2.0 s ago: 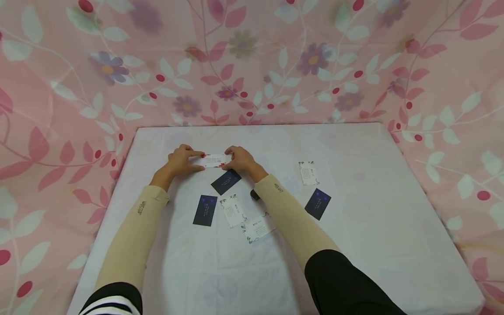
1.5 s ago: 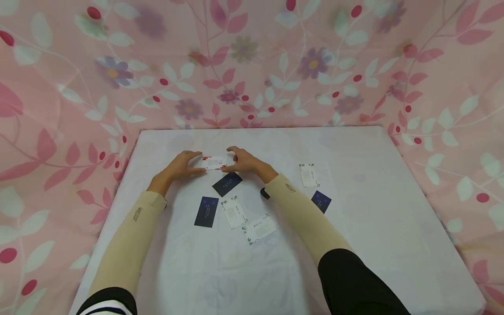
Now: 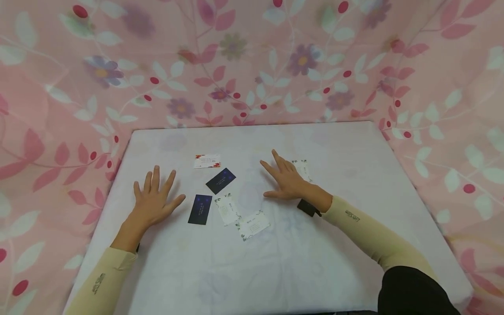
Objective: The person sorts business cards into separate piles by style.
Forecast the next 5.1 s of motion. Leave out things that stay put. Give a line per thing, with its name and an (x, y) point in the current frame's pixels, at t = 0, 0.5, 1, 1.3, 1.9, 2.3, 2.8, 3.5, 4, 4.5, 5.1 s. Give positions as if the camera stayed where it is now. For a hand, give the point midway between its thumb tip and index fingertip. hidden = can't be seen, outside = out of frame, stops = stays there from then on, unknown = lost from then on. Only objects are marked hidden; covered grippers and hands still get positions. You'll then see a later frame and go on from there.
dark blue business card: (220, 181) (220, 181) (220, 181) (220, 181) (220, 181) (221, 180) (221, 178) (223, 174) (226, 172) (230, 171) (238, 161)
left hand: (176, 184) (195, 187) (210, 188) (212, 189) (212, 188) (212, 187) (209, 183) (210, 178) (213, 176) (218, 174) (226, 163)
right hand: (260, 178) (248, 173) (231, 172) (228, 173) (226, 176) (226, 177) (227, 176) (230, 173) (233, 171) (238, 170) (246, 162)

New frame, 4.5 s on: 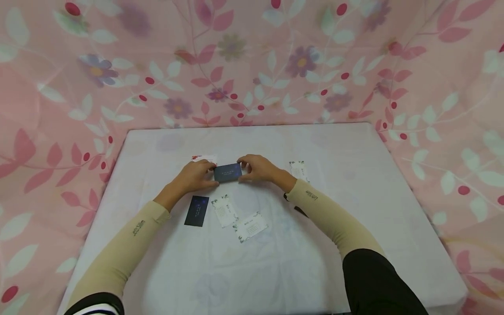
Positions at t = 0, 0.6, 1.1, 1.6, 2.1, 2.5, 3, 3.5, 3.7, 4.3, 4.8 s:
dark blue business card: (228, 172) (235, 163) (243, 156) stops
left hand: (215, 176) (223, 164) (231, 158) (232, 160) (232, 162) (231, 162) (233, 151) (204, 156) (183, 161) (167, 180) (182, 198)
right hand: (236, 172) (243, 163) (251, 157) stops

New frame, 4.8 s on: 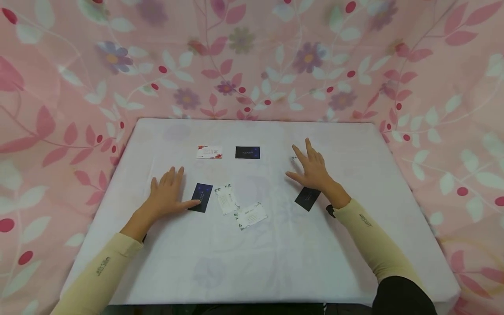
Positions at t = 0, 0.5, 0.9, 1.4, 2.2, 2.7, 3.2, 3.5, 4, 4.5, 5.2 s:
dark blue business card: (201, 197) (202, 196) (206, 190) (213, 177) (214, 176) (215, 176) (217, 173) (224, 169) (237, 160) (247, 152) (248, 152)
left hand: (187, 186) (198, 200) (200, 198) (206, 182) (204, 180) (204, 178) (204, 175) (211, 170) (223, 160) (234, 152) (237, 152)
right hand: (288, 161) (248, 167) (227, 170) (220, 174) (222, 176) (224, 176) (227, 173) (233, 170) (246, 162) (255, 156) (257, 155)

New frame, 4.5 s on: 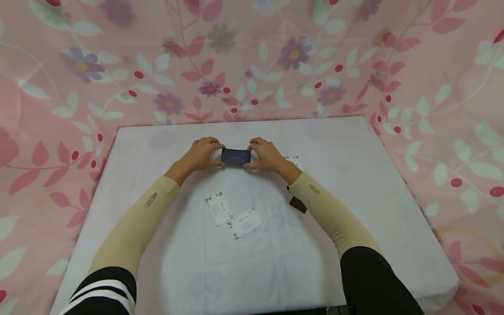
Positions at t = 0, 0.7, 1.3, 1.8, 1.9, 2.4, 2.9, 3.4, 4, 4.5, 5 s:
dark blue business card: (298, 205) (298, 205) (298, 205) (298, 205) (298, 205) (298, 205) (298, 205) (298, 205) (298, 205) (298, 205) (308, 202)
left hand: (222, 157) (226, 156) (225, 157) (226, 158) (226, 158) (226, 158) (234, 145) (232, 148) (192, 152) (209, 175) (283, 193)
right hand: (244, 160) (247, 158) (246, 158) (246, 157) (246, 157) (246, 156) (247, 147) unknown

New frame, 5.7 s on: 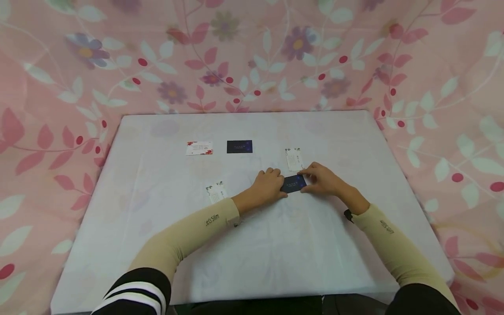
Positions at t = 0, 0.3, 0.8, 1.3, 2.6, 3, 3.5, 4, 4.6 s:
dark blue business card: (293, 184) (293, 185) (292, 185) (291, 184) (279, 174) (265, 165) (246, 151) (238, 143) (237, 145)
left hand: (284, 189) (282, 189) (281, 187) (279, 185) (269, 174) (256, 166) (237, 151) (227, 144) (226, 147)
right hand: (298, 184) (298, 186) (296, 187) (297, 186) (289, 177) (276, 168) (257, 153) (247, 145) (246, 147)

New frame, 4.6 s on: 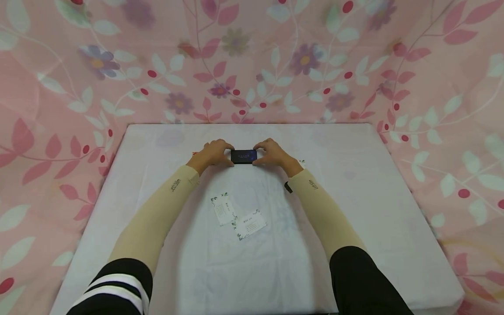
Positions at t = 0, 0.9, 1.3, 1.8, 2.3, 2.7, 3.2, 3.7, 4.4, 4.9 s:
left hand: (232, 157) (232, 158) (232, 158) (232, 154) (237, 160) (238, 183) (240, 213) (240, 228) stops
right hand: (251, 157) (252, 157) (252, 158) (253, 155) (255, 159) (253, 175) (253, 201) (257, 219) (260, 221) (262, 218)

